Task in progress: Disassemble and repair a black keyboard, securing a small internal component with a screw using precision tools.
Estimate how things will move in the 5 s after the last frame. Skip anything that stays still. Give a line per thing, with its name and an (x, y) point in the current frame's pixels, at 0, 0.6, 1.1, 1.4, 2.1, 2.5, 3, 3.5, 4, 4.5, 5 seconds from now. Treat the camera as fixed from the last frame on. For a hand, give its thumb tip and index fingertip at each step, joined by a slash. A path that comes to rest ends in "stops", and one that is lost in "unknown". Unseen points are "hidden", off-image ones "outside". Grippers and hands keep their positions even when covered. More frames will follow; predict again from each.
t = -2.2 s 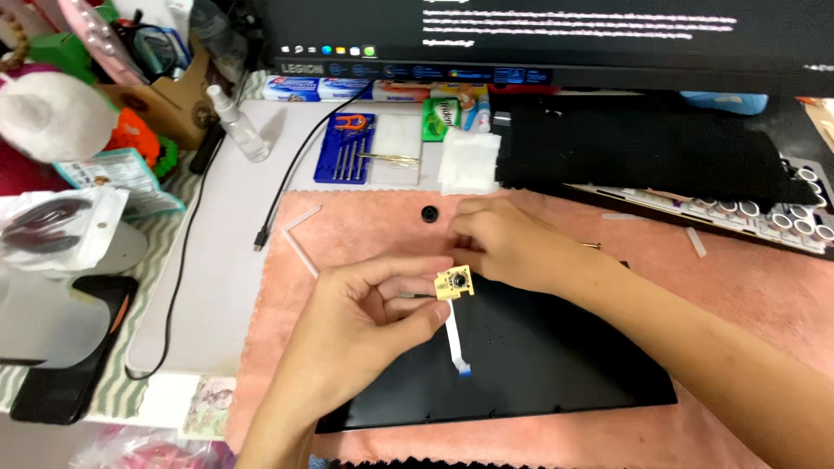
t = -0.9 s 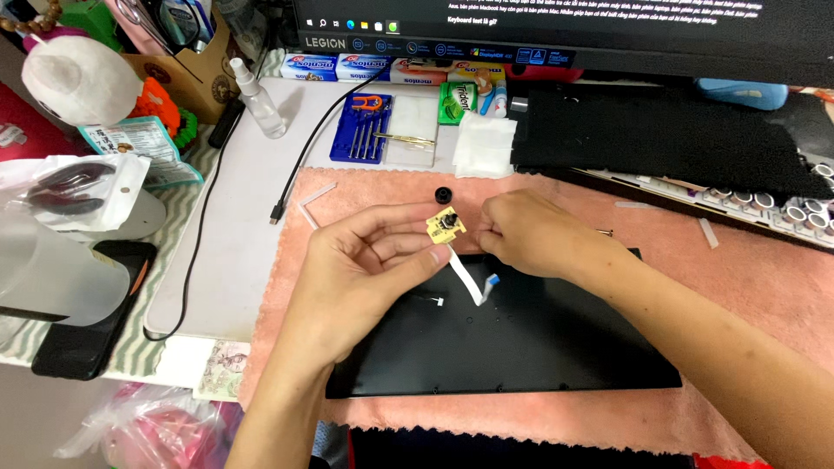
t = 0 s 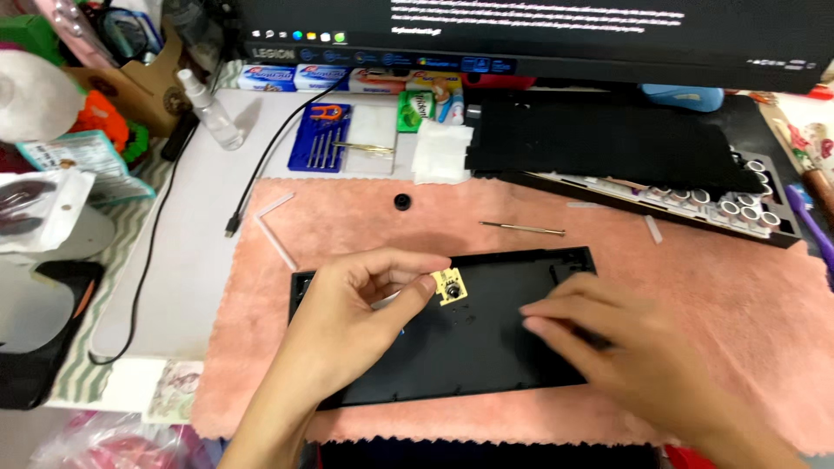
small yellow circuit board with ribbon cable: (450, 287) (574, 271) (606, 254) (604, 258) (590, 251) (589, 251) (586, 253) stops
left hand: (432, 282)/(451, 268) (567, 263)/(568, 248) (601, 244)/(600, 234) (598, 249)/(600, 239) (604, 270)/(602, 219) (590, 259)/(596, 220) (594, 264)/(595, 227) (601, 268)/(607, 236) (575, 246)/(598, 230) (592, 257)/(593, 234) (590, 255)/(595, 243)
right hand: (534, 322)/(521, 312) (611, 247)/(599, 241) (622, 271)/(625, 239) (611, 268)/(610, 239) (603, 264)/(598, 242) (608, 261)/(594, 245) (611, 254)/(591, 243) (617, 243)/(597, 239) (598, 257)/(601, 249) stops

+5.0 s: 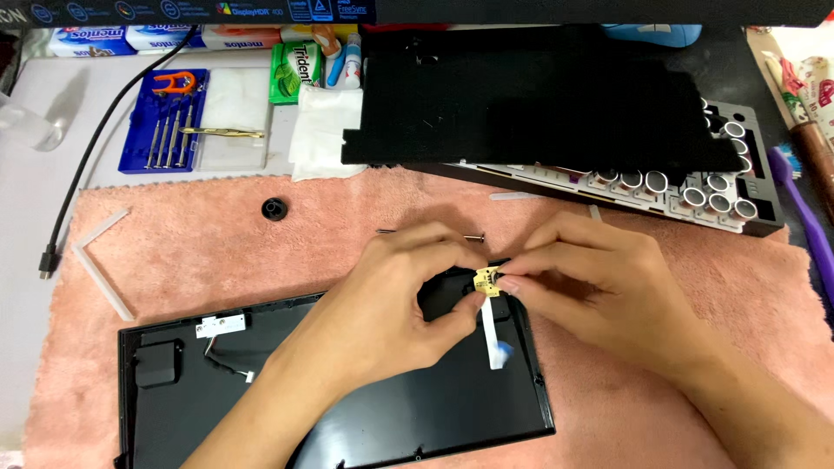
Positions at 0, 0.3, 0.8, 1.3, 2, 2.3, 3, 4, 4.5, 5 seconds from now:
silver precision screwdriver: (431, 234) (431, 234) (431, 234) (431, 234) (431, 234) (431, 234) (431, 234) (431, 234) (431, 234) (416, 226)
tiny black screw: hidden hidden hidden hidden hidden hidden hidden (286, 432) (281, 423) (276, 414)
left hand: (485, 294)/(495, 273) (488, 297)/(494, 273) (486, 295)/(499, 273) (486, 300)/(496, 271) (476, 301)/(490, 261) (413, 269)/(432, 261) (154, 382)/(170, 371) (283, 431)/(304, 440) (276, 434)/(281, 448) (271, 430)/(274, 429)
right hand: (506, 282)/(503, 274) (511, 282)/(498, 269) (513, 275)/(504, 270) (517, 274)/(505, 270) (522, 271)/(505, 261) (526, 264)/(511, 262) (454, 333)/(445, 317) (291, 446)/(292, 440) (393, 273)/(382, 264) (426, 227)/(420, 233)

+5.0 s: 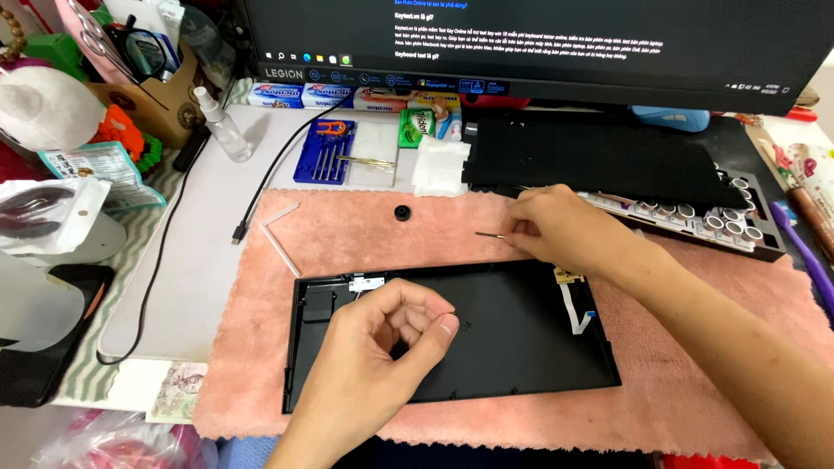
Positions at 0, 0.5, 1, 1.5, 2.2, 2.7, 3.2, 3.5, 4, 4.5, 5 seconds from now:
silver precision screwdriver: (508, 237) (510, 236) (546, 282) (548, 295) (547, 307) (595, 328) (584, 327) (585, 337) (586, 333) (618, 370) (598, 252)
tiny black screw: (455, 314) (474, 308) (495, 308) (498, 312) (500, 318) (532, 323) (533, 319) (536, 327) (538, 333) hidden hidden
left hand: (450, 324)/(453, 324) (465, 315)/(475, 313) (490, 316)/(495, 311) (496, 321)/(496, 317) (492, 325)/(500, 326) (526, 325)/(530, 342) (526, 321)/(531, 337) (528, 333)/(533, 337) (532, 341)/(536, 348) (582, 359)/(587, 371) (556, 311)/(576, 281)
right hand: (518, 236)/(512, 242) (524, 236)/(516, 242) (568, 284)/(542, 273) (571, 294)/(545, 289) (564, 305)/(543, 306) (579, 343)/(528, 320) (597, 341)/(544, 305) (594, 348)/(542, 326) (594, 329)/(574, 336) (600, 366)/(579, 360) (585, 263)/(584, 258)

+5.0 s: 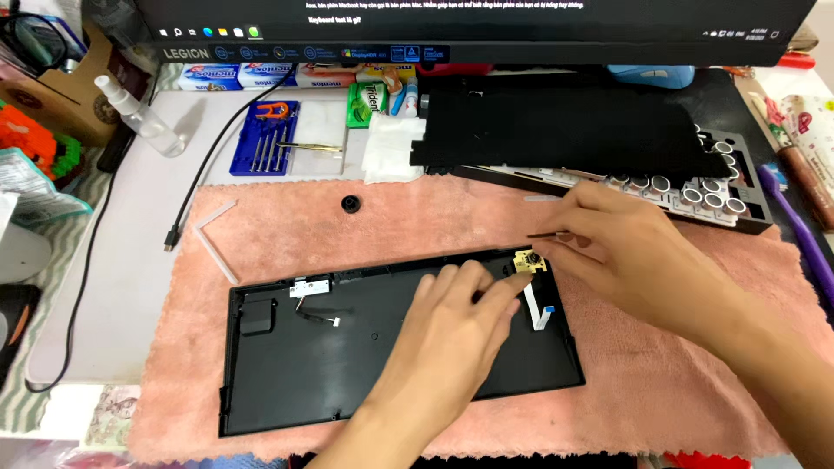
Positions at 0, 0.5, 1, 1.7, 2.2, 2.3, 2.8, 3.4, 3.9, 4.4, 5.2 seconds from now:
silver precision screwdriver: (558, 234) (545, 220) (541, 220) (540, 216) (544, 191) (554, 183) (567, 178) (548, 217) (548, 215) (549, 220) (554, 215)
left hand: (507, 306)/(528, 271) (507, 315)/(526, 266) (516, 311)/(524, 264) (511, 292)/(514, 282) (514, 273)/(498, 253) (517, 277)/(509, 243) (521, 279)/(518, 246) (520, 275)/(525, 246) stops
right hand: (539, 250)/(540, 243) (526, 243)/(576, 238) (522, 249)/(564, 246) (522, 243)/(541, 250) (568, 191)/(520, 200) (567, 183)/(529, 183) (575, 166)/(568, 174) (545, 209)/(543, 211) (544, 208)/(541, 211) (537, 219)/(546, 220) (525, 224)/(572, 229)

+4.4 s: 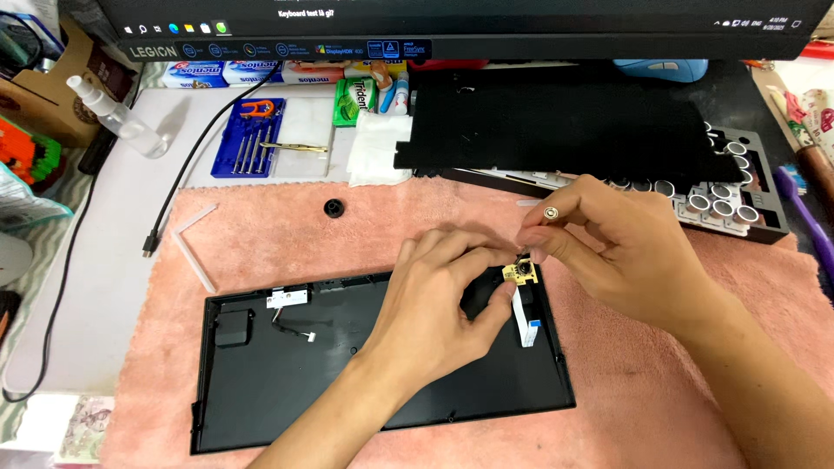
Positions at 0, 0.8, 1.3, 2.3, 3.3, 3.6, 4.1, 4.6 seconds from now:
right hand: (526, 231)/(536, 233) (512, 237)/(562, 244) (498, 234)/(539, 237) (510, 269)/(570, 233) (507, 266)/(555, 247) (583, 228)/(558, 247) (506, 267)/(559, 244) (499, 257)/(565, 244)

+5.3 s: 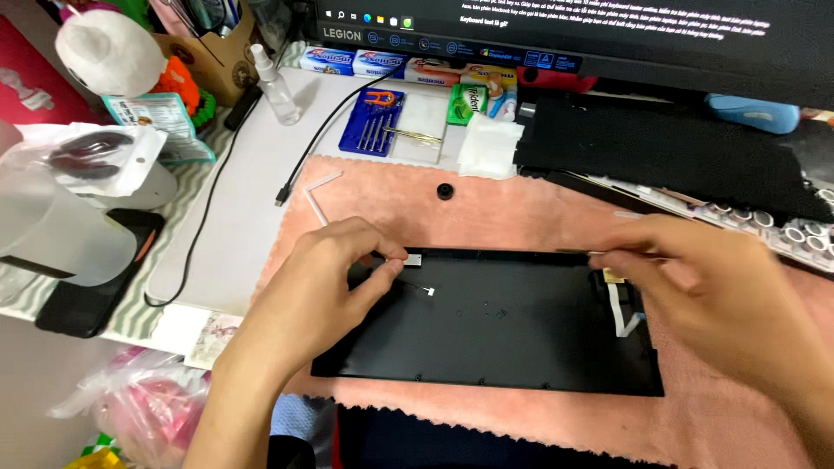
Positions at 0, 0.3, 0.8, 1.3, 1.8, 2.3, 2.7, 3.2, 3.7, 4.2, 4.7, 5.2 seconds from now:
silver precision screwdriver: (602, 254) (529, 304) (519, 320) (653, 360) (717, 389) (731, 349) (665, 276) (647, 285) (650, 291) (687, 276) (727, 196) (697, 235)
left hand: (393, 266)/(405, 266) (364, 257)/(354, 274) (460, 318)/(473, 309) (612, 362)/(610, 362) (669, 371)/(668, 371) (674, 345)/(677, 333) (623, 283)/(626, 250) (627, 273)/(624, 260) (626, 274)/(628, 256) (634, 275)/(635, 250) (646, 283)/(643, 257) (637, 276)/(641, 256)
right hand: (608, 261)/(593, 256) (517, 309)/(506, 292) (508, 325)/(515, 333) (612, 358)/(600, 379) (661, 390)/(644, 385) (682, 352)/(673, 358) (675, 281)/(647, 270) (666, 284)/(642, 273) (663, 276)/(642, 271) (669, 292)/(659, 262) (741, 201)/(733, 192) (686, 233)/(692, 222)

